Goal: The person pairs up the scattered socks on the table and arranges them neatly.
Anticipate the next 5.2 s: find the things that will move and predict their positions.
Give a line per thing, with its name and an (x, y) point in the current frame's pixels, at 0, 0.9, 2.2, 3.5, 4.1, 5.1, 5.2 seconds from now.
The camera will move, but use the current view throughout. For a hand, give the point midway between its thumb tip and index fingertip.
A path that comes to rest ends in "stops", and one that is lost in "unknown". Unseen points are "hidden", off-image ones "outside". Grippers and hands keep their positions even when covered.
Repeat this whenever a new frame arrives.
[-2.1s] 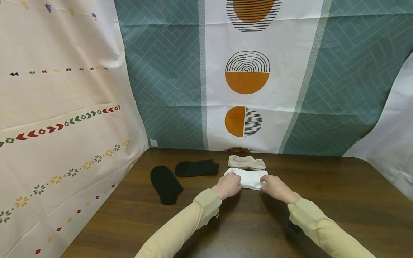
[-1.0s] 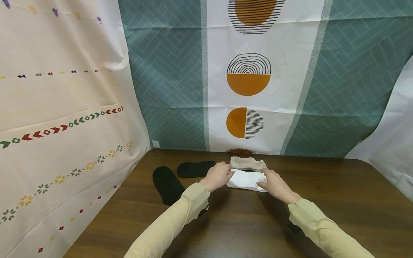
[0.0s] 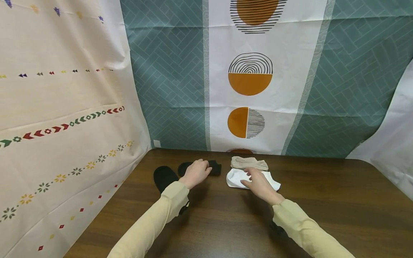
left hand: (207, 170) (192, 170) (173, 169) (164, 169) (160, 167) stops
right hand: (241, 176) (227, 178) (210, 180) (191, 187) (185, 187) (181, 192) (180, 193)

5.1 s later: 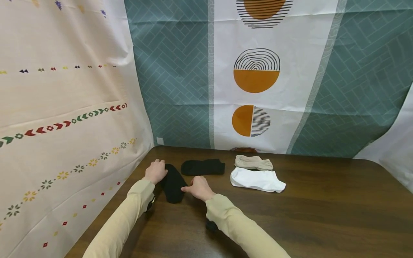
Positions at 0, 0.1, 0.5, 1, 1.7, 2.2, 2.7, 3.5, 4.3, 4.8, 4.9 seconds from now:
black ankle sock: (173, 183) (173, 184) (173, 184) (173, 185) (173, 186) (180, 182) (187, 180) (196, 178) (205, 178) (211, 178) (212, 178)
left hand: (163, 168) (163, 168) (162, 169) (161, 170) (158, 170) (161, 167) (166, 167) (174, 166) (183, 165) (189, 166) (190, 166)
right hand: (184, 191) (183, 192) (181, 192) (180, 194) (183, 187) (191, 182) (200, 177) (210, 175) (218, 174) (224, 175) (225, 174)

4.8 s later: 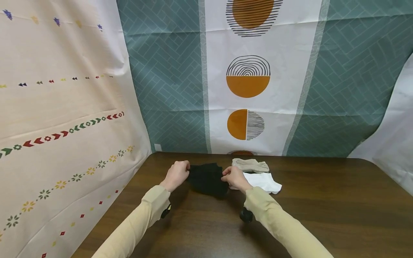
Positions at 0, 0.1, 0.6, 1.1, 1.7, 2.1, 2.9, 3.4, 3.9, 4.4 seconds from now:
black ankle sock: (208, 181) (209, 182) (216, 182) (223, 182) (231, 182) (238, 183) (248, 186) (251, 191) (254, 197) (255, 202)
left hand: (186, 171) (187, 171) (192, 171) (198, 172) (205, 174) (212, 176) (219, 181) (221, 188) (224, 193) (224, 199)
right hand: (221, 178) (222, 178) (229, 177) (237, 176) (245, 177) (250, 177) (262, 181) (266, 185) (269, 191) (270, 196)

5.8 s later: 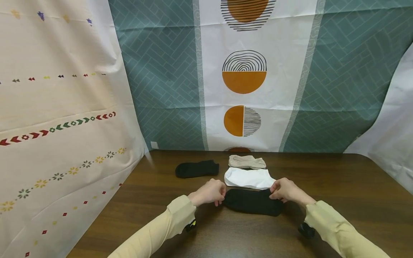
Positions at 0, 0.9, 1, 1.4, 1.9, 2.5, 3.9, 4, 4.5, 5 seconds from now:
black ankle sock: (252, 201) (242, 202) stops
left hand: (221, 199) (222, 190) (221, 189) (215, 179) (205, 172) (198, 166) (177, 168) (176, 169) (175, 172) (175, 172)
right hand: (270, 197) (263, 183) (260, 180) (247, 170) (229, 162) (223, 161) (213, 162) (213, 162) (212, 164) (210, 167)

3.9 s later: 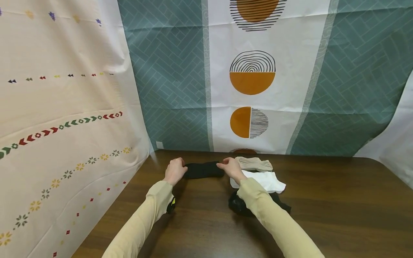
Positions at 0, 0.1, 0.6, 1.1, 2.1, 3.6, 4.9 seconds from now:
black ankle sock: (203, 170) (203, 170) (203, 169) (203, 169) (207, 169) (209, 173) (216, 172)
right hand: (218, 163) (218, 163) (217, 165) (215, 168) (218, 174) (216, 172) (222, 167)

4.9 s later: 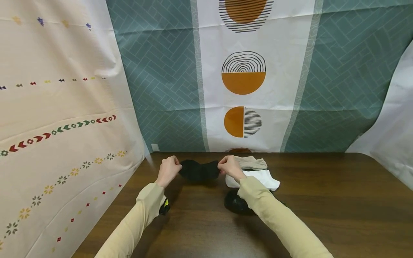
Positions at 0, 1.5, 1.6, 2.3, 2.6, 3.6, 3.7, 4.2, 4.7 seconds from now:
black ankle sock: (199, 171) (215, 171) (217, 171) (227, 169) (231, 169) (243, 176) (244, 177) (249, 183) (252, 189)
left hand: (177, 166) (189, 169) (190, 168) (199, 168) (202, 168) (213, 175) (214, 176) (219, 180) (220, 184)
right hand: (217, 167) (237, 167) (238, 167) (250, 165) (254, 166) (267, 173) (268, 174) (273, 178) (276, 184)

